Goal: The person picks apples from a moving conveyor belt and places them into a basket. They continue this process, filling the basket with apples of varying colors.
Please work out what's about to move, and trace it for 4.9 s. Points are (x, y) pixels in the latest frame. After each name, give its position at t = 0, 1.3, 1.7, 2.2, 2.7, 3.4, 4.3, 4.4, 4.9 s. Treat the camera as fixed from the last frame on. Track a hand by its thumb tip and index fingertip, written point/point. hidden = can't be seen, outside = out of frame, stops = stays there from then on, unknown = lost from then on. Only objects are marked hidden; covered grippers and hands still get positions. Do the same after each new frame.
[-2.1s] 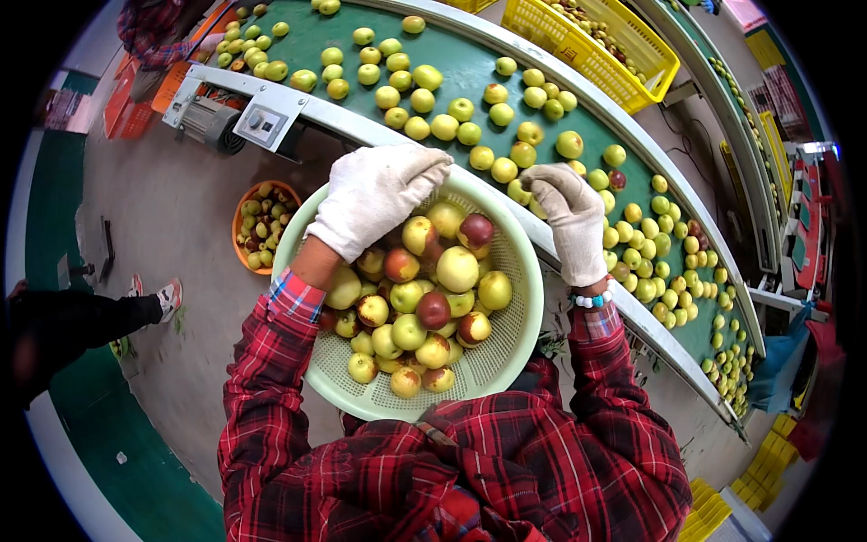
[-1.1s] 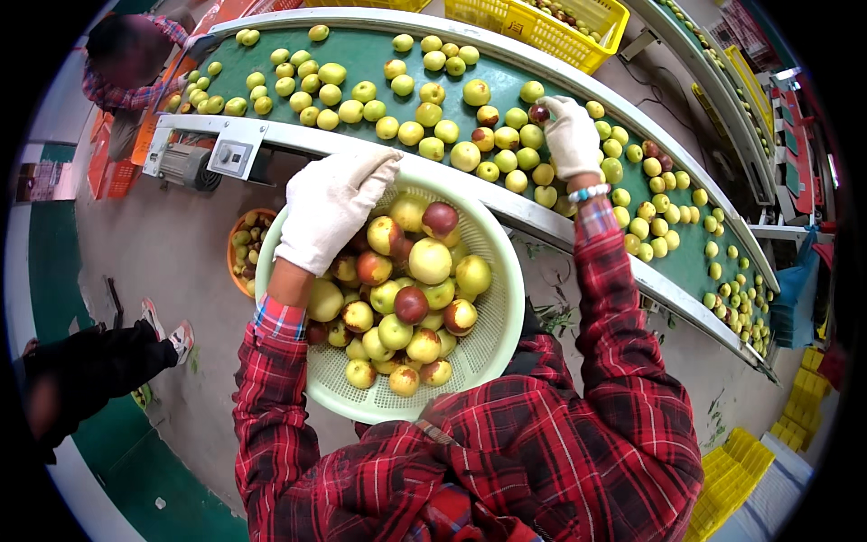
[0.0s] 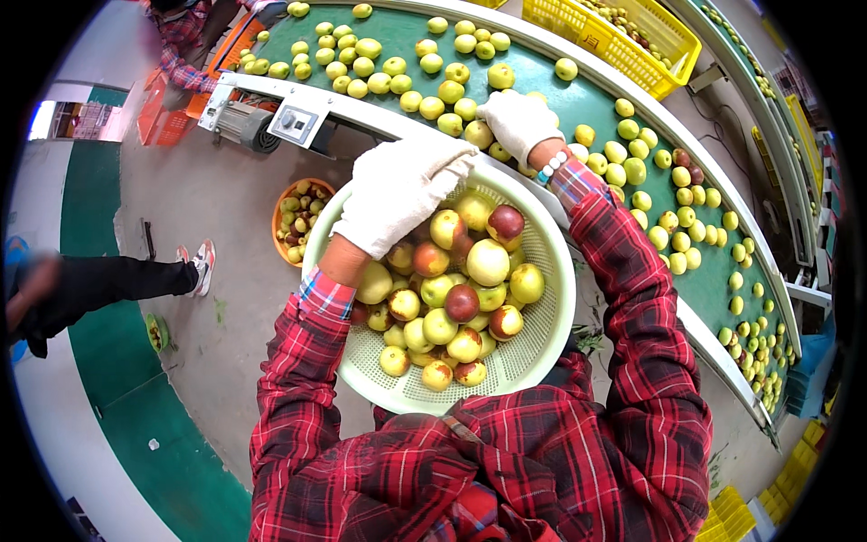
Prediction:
large yellow-green apple: (478, 134) (427, 114) (483, 90) (519, 286) hidden hidden hidden hidden hidden
dark red apple: (696, 175) (696, 175) (696, 175) (696, 175) (611, 96) hidden hidden hidden hidden
dark red apple: (681, 157) (681, 157) (681, 157) (681, 157) (681, 157) (681, 157) (681, 157) (681, 157) (566, 89)
right hand: (495, 120)/(494, 119) (444, 126)/(427, 106) (466, 128)/(459, 83) (517, 265)/(505, 231) (605, 96)/(606, 89) (550, 73)/(559, 55) (584, 105)/(579, 92) (564, 74)/(550, 62) (551, 96)/(555, 76)

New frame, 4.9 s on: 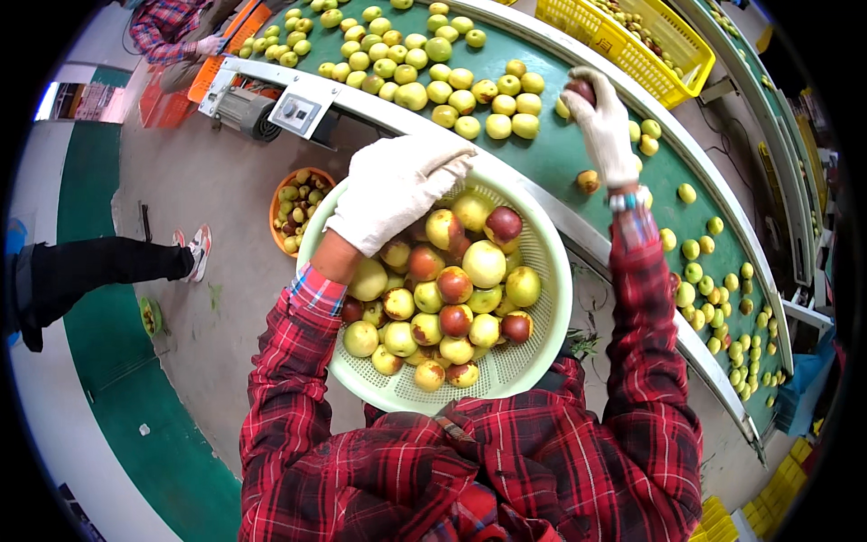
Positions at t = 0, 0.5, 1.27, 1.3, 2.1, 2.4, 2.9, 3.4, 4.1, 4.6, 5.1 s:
pale green plastic basket: (433, 287) (437, 285) (427, 283) (427, 283) (444, 289) (449, 290) (450, 295) (450, 301) (461, 303) stops
dark red apple: (580, 92) (541, 252) (462, 226) (463, 226) (543, 272) (574, 295) (576, 317) (569, 320) (587, 336) (598, 347) (607, 346)
large green apple: hidden hidden hidden hidden hidden (649, 254) (649, 254) (597, 198) (584, 456) (474, 380) (484, 375)
small red-blushed apple: hidden hidden hidden hidden (714, 353) (714, 353) (714, 353) (714, 353) (714, 353) (655, 245) hidden
left hand: (462, 164)/(469, 148) (467, 163)/(464, 146) (485, 181)/(469, 173) (486, 182)/(471, 173) (489, 170)/(488, 153) (487, 168)/(488, 151) (507, 177)/(504, 155) (515, 181)/(511, 157) (524, 177)/(516, 161) stops
right hand: (562, 97)/(569, 78) (501, 287)/(504, 270) (390, 76)/(383, 75) (393, 74)/(389, 75) (588, 183)/(595, 159) (578, 197)/(589, 174) (570, 206)/(572, 197) (568, 183)/(580, 153) (502, 307)/(502, 269) (647, 241)/(657, 225) (702, 254)/(696, 242)

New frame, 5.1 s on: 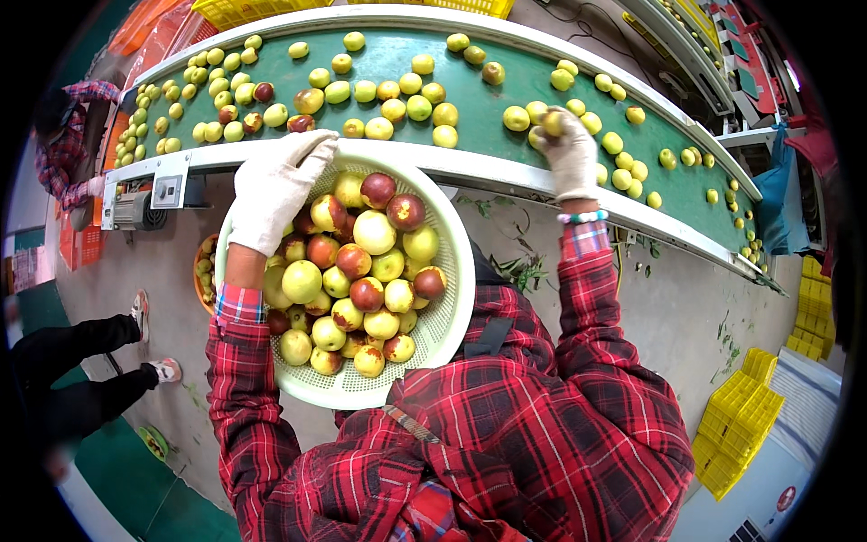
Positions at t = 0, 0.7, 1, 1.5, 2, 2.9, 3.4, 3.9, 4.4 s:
large green apple: (302, 280) (272, 295) (304, 292) (302, 294) (300, 293) (288, 302) (319, 290) (324, 282) (296, 284)
yellow-green apple: (536, 112) (466, 97) (345, 244) (341, 229) (341, 231) (344, 216) (342, 226) (341, 230) hidden
mottled yellow apple: (634, 115) (634, 115) (634, 115) (634, 115) (581, 85) hidden hidden hidden hidden
yellow apple: hidden hidden hidden (631, 140) (631, 140) (631, 140) (583, 116) (567, 129) (367, 235)
right hand: (559, 114)/(548, 110) (455, 117)/(461, 88) (356, 273)/(350, 232) (575, 141)/(583, 131) (571, 86)/(571, 75) (345, 335)/(331, 318) (570, 118)/(574, 101) (575, 119)/(557, 113) (369, 251)/(349, 219)

